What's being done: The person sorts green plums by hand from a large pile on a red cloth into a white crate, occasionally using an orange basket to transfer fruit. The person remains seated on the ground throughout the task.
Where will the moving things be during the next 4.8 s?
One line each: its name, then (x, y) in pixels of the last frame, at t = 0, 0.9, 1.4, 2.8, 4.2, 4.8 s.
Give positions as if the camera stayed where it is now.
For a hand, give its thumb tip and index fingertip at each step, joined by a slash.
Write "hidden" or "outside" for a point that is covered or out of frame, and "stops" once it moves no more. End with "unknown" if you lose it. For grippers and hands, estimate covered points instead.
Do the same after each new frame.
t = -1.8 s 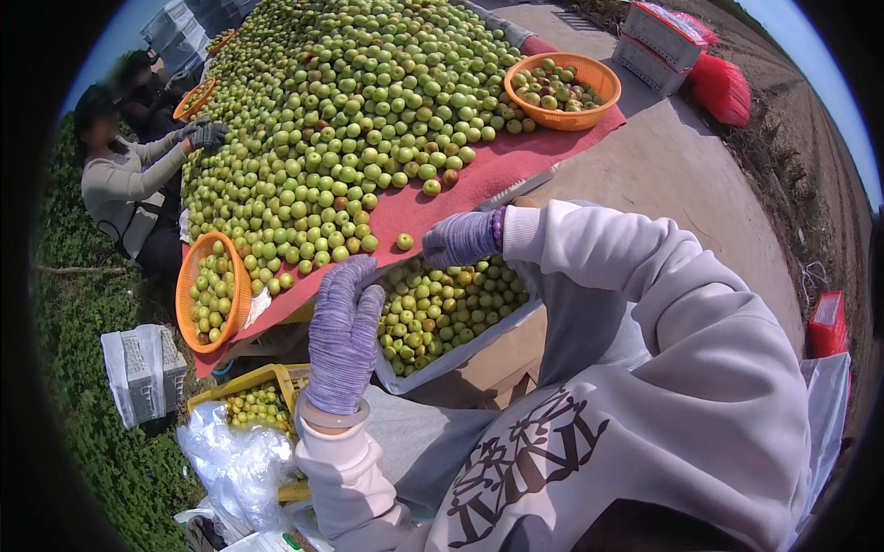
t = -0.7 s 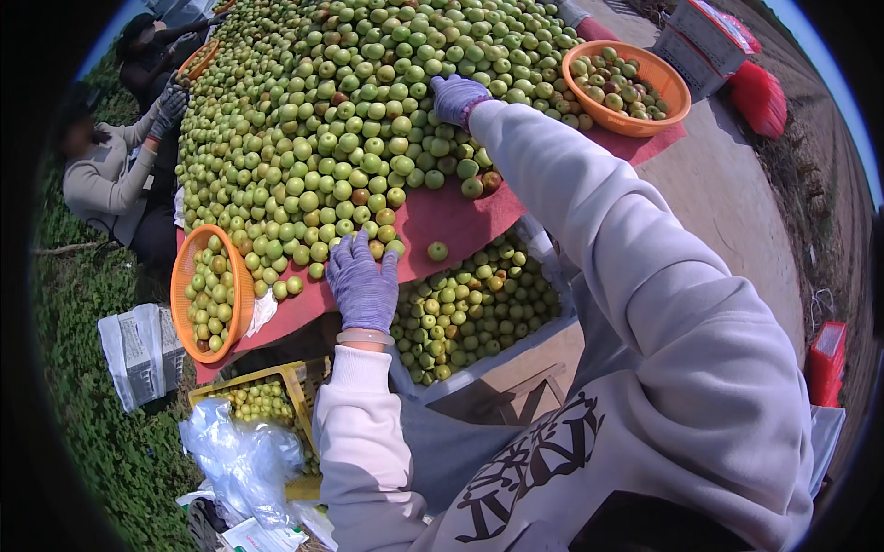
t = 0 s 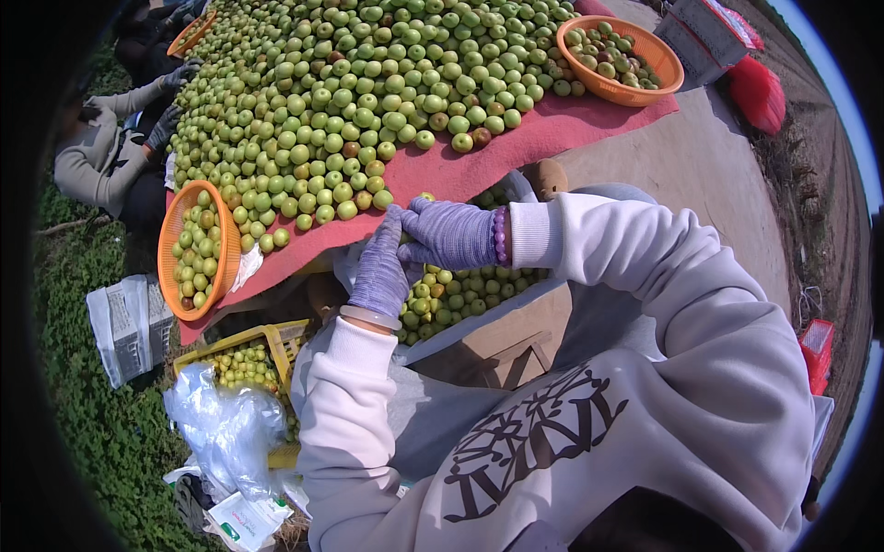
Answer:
orange plastic basket: (197, 250) (197, 250) (197, 250) (197, 250) (193, 250) (249, 320)
green plum: hidden hidden hidden hidden (392, 162) (306, 275)
left hand: (385, 204)/(404, 211) (322, 186)/(312, 170) (246, 186)/(258, 190) (345, 207)/(313, 185) (200, 285)/(205, 285) (226, 413)/(209, 380)
right hand: (400, 258)/(403, 221) (413, 234)/(417, 213) (424, 176)/(412, 164) (440, 134)/(443, 97) (402, 172)/(396, 165) (387, 346)/(337, 266)

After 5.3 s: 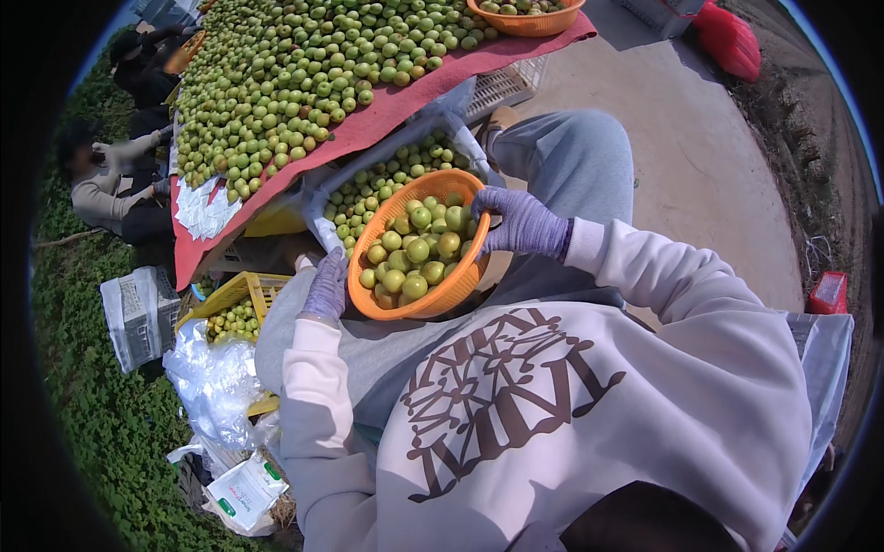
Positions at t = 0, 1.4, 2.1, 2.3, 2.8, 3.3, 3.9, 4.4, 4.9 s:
orange plastic basket: (418, 246) (421, 230) (455, 148) (456, 147) (409, 146) (190, 211) (182, 223) stops
left hand: (341, 251)/(346, 243) (368, 245)/(367, 237) (401, 254)/(353, 252) (394, 251)/(351, 252) (390, 223)/(395, 224) (195, 263)/(196, 260) (334, 219)/(318, 198) (367, 248)/(356, 238) (366, 256)/(342, 238)
right hand: (473, 256)/(479, 218) (424, 182)/(448, 163) (470, 155)/(463, 111) (468, 158)/(457, 112) (448, 149)/(431, 104) (413, 244)/(404, 226) (376, 205)/(370, 177) (370, 229)/(362, 203) (392, 230)/(386, 208)

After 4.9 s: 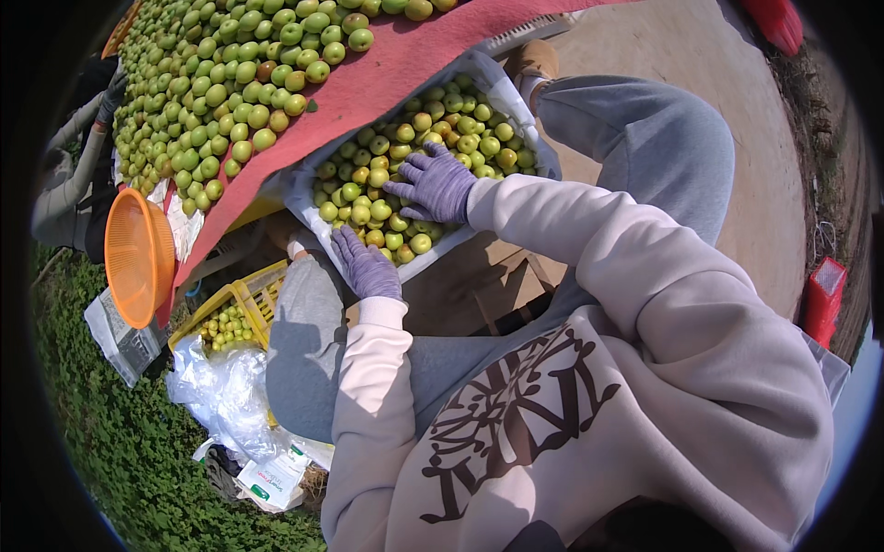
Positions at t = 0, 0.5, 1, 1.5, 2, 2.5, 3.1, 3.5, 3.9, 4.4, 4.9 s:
left hand: (373, 242)/(340, 223) (373, 188)/(330, 168) (402, 163)/(388, 134) (400, 137)/(362, 115) (448, 143)/(427, 102) (468, 206)/(465, 167) (454, 229)/(453, 190) (443, 226)/(416, 192) (375, 186)/(360, 165) (352, 194)/(327, 186) (225, 311)/(207, 302)
right hand: (407, 213)/(395, 182) (397, 148)/(392, 132) (441, 112)/(442, 102) (463, 196)/(446, 180) (502, 197)/(494, 176) (468, 115)/(452, 101) (500, 197)/(489, 184) (417, 178)/(406, 160) (461, 167)/(461, 147) (439, 172)/(433, 150) (359, 212)/(337, 198)

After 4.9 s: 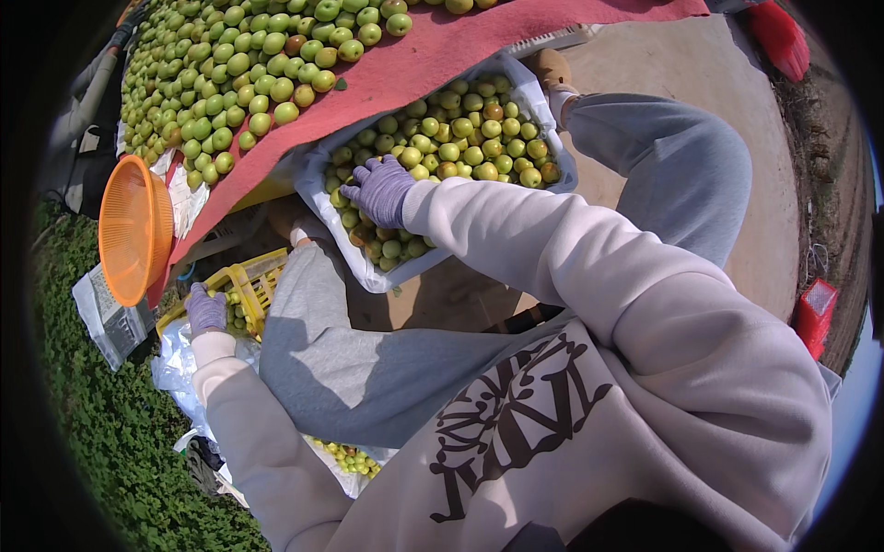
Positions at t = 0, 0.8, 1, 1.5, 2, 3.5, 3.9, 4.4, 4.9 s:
left hand: (220, 297)/(201, 285) (352, 186)/(327, 157) (391, 201)/(371, 162) (416, 183)/(414, 146) (454, 194)/(442, 148) (441, 177)/(431, 147) (443, 187)/(407, 154) (472, 175)/(442, 137) (371, 196)/(350, 169)
right hand: (370, 202)/(349, 186) (416, 182)/(401, 147) (429, 190)/(416, 145) (461, 228)/(443, 202) (478, 227)/(469, 212) (434, 145)/(420, 133) (417, 137)/(410, 129) (468, 83)/(471, 66) (465, 132)/(450, 102)

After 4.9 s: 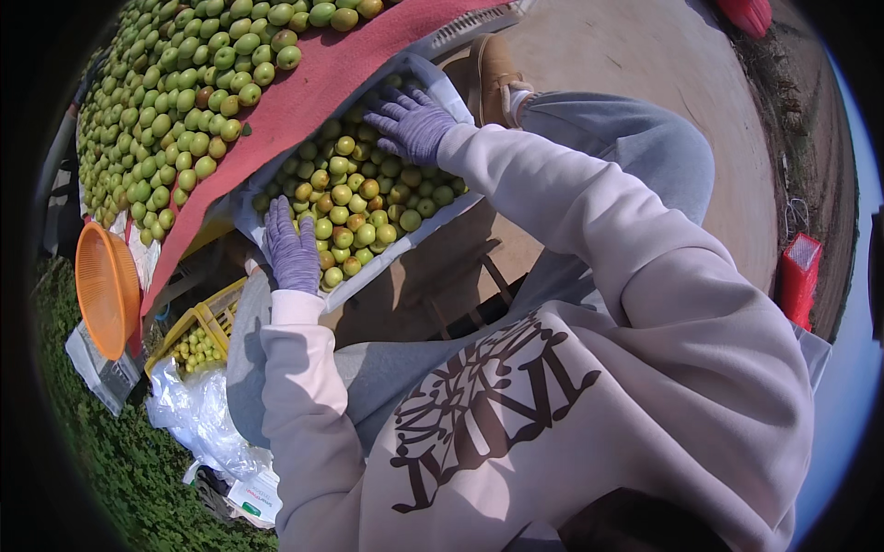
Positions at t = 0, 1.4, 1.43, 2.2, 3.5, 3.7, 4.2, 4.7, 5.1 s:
green plum: hidden hidden hidden outside (327, 167) hidden hidden hidden hidden
left hand: (306, 221)/(283, 198) (372, 241)/(343, 208) (369, 239)/(342, 207) (354, 230)/(339, 214) (355, 235)/(325, 211) (354, 231)/(316, 202) (363, 239)/(326, 213) (370, 240)/(336, 211) (371, 235)/(334, 202)
right hand: (387, 141)/(368, 114) (284, 21)/(282, 2) (282, 24)/(281, 5) (240, 14)/outside (340, 176)/(318, 158) (365, 188)/(349, 164) (343, 125)/(327, 115) outside outside

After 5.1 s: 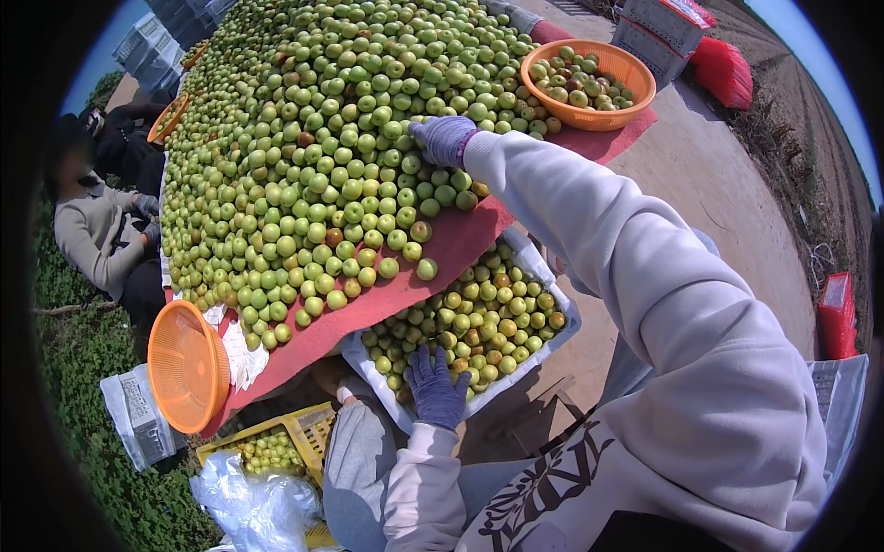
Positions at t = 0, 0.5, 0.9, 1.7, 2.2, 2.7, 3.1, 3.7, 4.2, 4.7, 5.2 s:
green plum: (416, 128) (464, 320) hidden hidden hidden hidden hidden hidden hidden hidden hidden
green plum: hidden hidden hidden hidden hidden hidden (277, 243) (427, 354) hidden hidden hidden
left hand: (469, 375)/(437, 346) (438, 372)/(404, 349) (393, 363)/(379, 346) (457, 364)/(422, 341) (457, 348)/(430, 323) (457, 348)/(422, 326) (449, 349)/(420, 326) (367, 371)/(358, 360) (389, 367)/(368, 361) (385, 370)/(364, 363) (431, 360)/(408, 338)
right hand: (426, 151)/(415, 131) (482, 339)/(466, 317) (434, 336)/(415, 329) (456, 348)/(437, 325) (397, 259)/(386, 223) (308, 292)/(301, 269) (287, 257)/(285, 229) (427, 369)/(417, 345) (441, 384)/(419, 375) (392, 351)/(363, 320) (450, 383)/(429, 353)

